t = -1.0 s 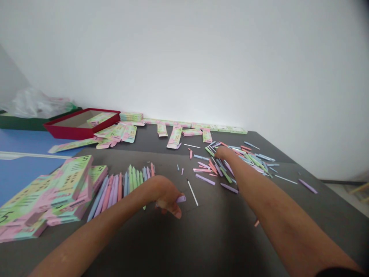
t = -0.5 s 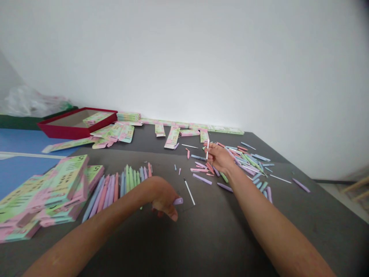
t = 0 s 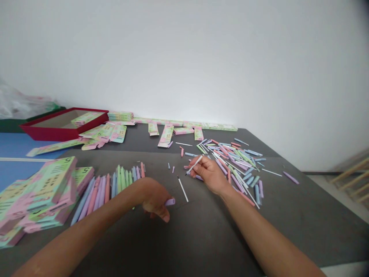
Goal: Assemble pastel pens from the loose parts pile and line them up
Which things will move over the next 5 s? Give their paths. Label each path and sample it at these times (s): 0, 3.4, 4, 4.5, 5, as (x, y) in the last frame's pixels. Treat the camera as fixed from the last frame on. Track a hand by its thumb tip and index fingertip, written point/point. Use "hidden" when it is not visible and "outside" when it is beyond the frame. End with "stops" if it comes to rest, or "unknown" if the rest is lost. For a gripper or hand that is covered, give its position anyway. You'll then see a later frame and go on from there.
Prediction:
white pen refill: (194, 165) (183, 188) stops
white pen refill: hidden hidden (187, 188) (190, 201) (192, 202)
left hand: (165, 222)/(171, 205) (165, 221)/(171, 203) (168, 227)/(161, 222) (166, 224)/(164, 217) (166, 225)/(163, 216)
right hand: (193, 166)/(192, 165) (207, 147)/(210, 147) (195, 186)/(189, 187) (199, 180)/(198, 180) (187, 196)/(192, 193)

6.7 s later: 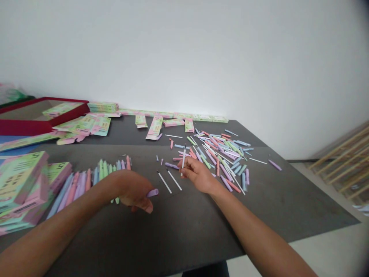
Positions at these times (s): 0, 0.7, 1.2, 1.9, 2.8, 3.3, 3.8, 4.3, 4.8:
white pen refill: (183, 162) (176, 181) (175, 186) (170, 188) (169, 190) (167, 192) (166, 194) (171, 189) (169, 189)
right hand: (182, 171)/(180, 169) (168, 187)/(168, 187) (160, 195)/(161, 192) (174, 188)/(175, 190) (175, 191)/(172, 194) (174, 192)/(171, 196) (175, 192)/(173, 197) (180, 190)/(170, 183) (176, 187)/(177, 191)

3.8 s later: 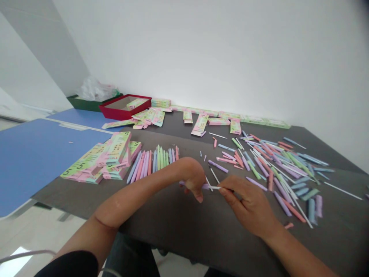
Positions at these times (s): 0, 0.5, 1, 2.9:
white pen refill: (216, 188) (221, 185) (217, 184) (220, 177)
right hand: (225, 189)/(222, 193) (228, 189)/(220, 179) (225, 185)/(224, 189) (228, 177)/(223, 175)

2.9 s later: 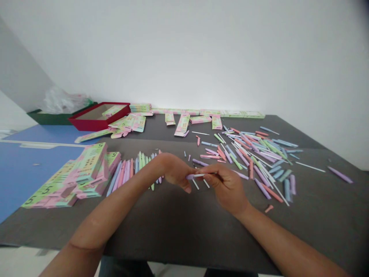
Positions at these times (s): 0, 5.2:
right hand: (206, 174)/(202, 173) (200, 177)/(203, 186)

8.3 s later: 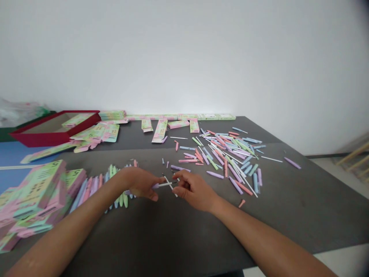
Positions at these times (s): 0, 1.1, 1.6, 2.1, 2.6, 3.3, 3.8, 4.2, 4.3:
purple pen barrel: (156, 186) (151, 179) (151, 175) (166, 183) (166, 184) (158, 187) (164, 184) (169, 181) (169, 176)
white pen refill: (165, 184) (159, 176) (156, 173) (167, 182) (167, 184) (189, 174) (193, 180) stops
left hand: (153, 200)/(164, 183) (151, 192)/(160, 171) (152, 189)/(160, 169) (163, 200)/(171, 178) (164, 202)/(172, 182) (157, 202)/(167, 180) (163, 202)/(171, 198) (167, 192)/(172, 166) (164, 188)/(166, 161)
right hand: (172, 191)/(172, 181) (194, 170)/(193, 173) (189, 172)/(188, 171) (180, 180)/(179, 182) (177, 184)/(176, 186) (202, 173)/(200, 171) (162, 187)/(161, 197) (171, 180)/(171, 185) (177, 176)/(176, 180)

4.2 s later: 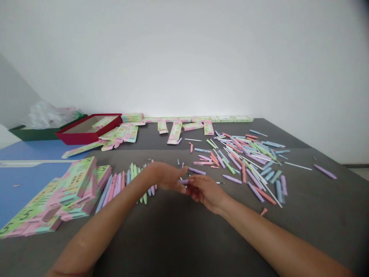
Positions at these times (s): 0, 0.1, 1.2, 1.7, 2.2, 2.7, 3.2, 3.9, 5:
purple pen barrel: (185, 182) (186, 176) (184, 181) (202, 168) (205, 170) (204, 169) (193, 199) (187, 190) (182, 192)
small metal spring: hidden hidden hidden hidden hidden (194, 197) (194, 197) hidden (202, 188)
left hand: (184, 192)/(188, 167) (181, 187)/(182, 161) (178, 188)/(183, 165) (181, 195)/(185, 168) (182, 205)/(188, 177) (181, 204)/(186, 177) (181, 202)/(185, 177) (185, 208)/(191, 194) (176, 207)/(187, 181)
right hand: (188, 180)/(187, 185) (193, 177)/(192, 181) (190, 187)/(186, 187) (198, 175)/(198, 173) (199, 176)/(199, 173) (203, 172)/(203, 177) (199, 205)/(198, 205) (190, 189)/(185, 199) (208, 188)/(204, 182)

